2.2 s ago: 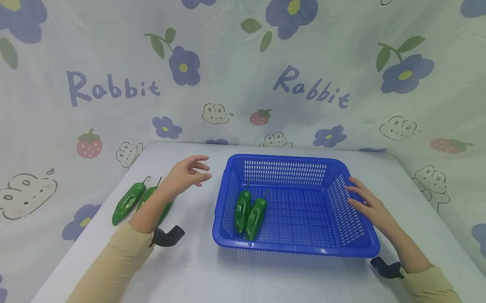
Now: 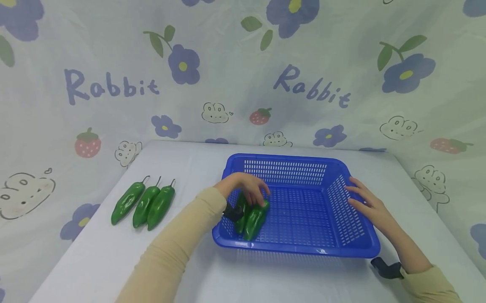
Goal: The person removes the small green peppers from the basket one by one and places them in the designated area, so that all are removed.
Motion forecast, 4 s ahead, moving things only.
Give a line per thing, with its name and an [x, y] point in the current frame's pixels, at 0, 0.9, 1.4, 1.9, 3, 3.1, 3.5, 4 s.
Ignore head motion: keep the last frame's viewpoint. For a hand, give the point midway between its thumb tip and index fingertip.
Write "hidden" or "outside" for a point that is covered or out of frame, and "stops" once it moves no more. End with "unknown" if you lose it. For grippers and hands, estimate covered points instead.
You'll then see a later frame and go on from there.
small green pepper: [256, 221] [264, 233] [264, 236] [264, 236] [267, 217] [266, 214] [263, 199] [251, 184]
left hand: [259, 203] [265, 231] [264, 240] [263, 239] [269, 214] [268, 210] [262, 194] [246, 177]

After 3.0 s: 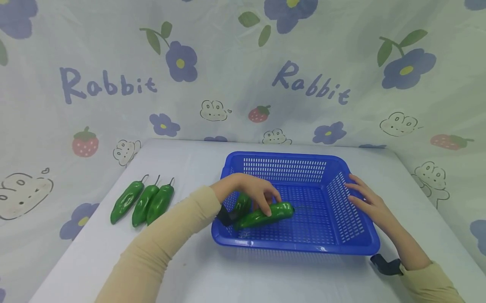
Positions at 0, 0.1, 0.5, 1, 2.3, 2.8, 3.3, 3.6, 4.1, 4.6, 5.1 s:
small green pepper: [266, 215] [265, 212] [262, 198] [249, 182] [189, 181] [177, 194] [171, 204] [170, 206] stops
left hand: [269, 212] [268, 208] [261, 192] [245, 175] [180, 173] [168, 184] [163, 196] [161, 198] [162, 201] [158, 201] [158, 200]

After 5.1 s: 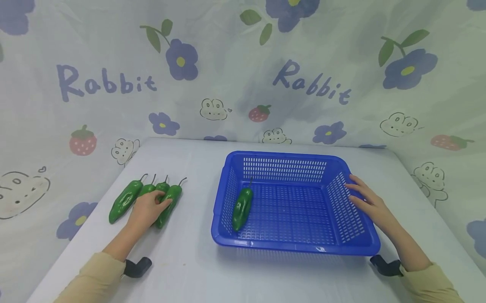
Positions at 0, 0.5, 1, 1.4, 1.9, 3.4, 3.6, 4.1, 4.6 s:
small green pepper: [242, 209] [242, 209] [242, 209] [242, 209] [242, 209] [246, 219] [248, 219] [255, 223] [261, 220]
left hand: [157, 199] [155, 191] [182, 174] [207, 166] [244, 151] [246, 210] [246, 214] [253, 219] [261, 215]

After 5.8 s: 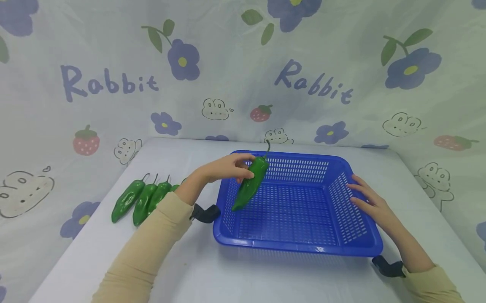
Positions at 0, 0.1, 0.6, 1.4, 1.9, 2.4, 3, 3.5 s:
small green pepper: [251, 183] [248, 179] [228, 174] [197, 178] [188, 192] [182, 202] [183, 208] [184, 205]
left hand: [248, 170] [243, 167] [221, 159] [187, 165] [179, 181] [173, 189] [175, 194] [176, 194]

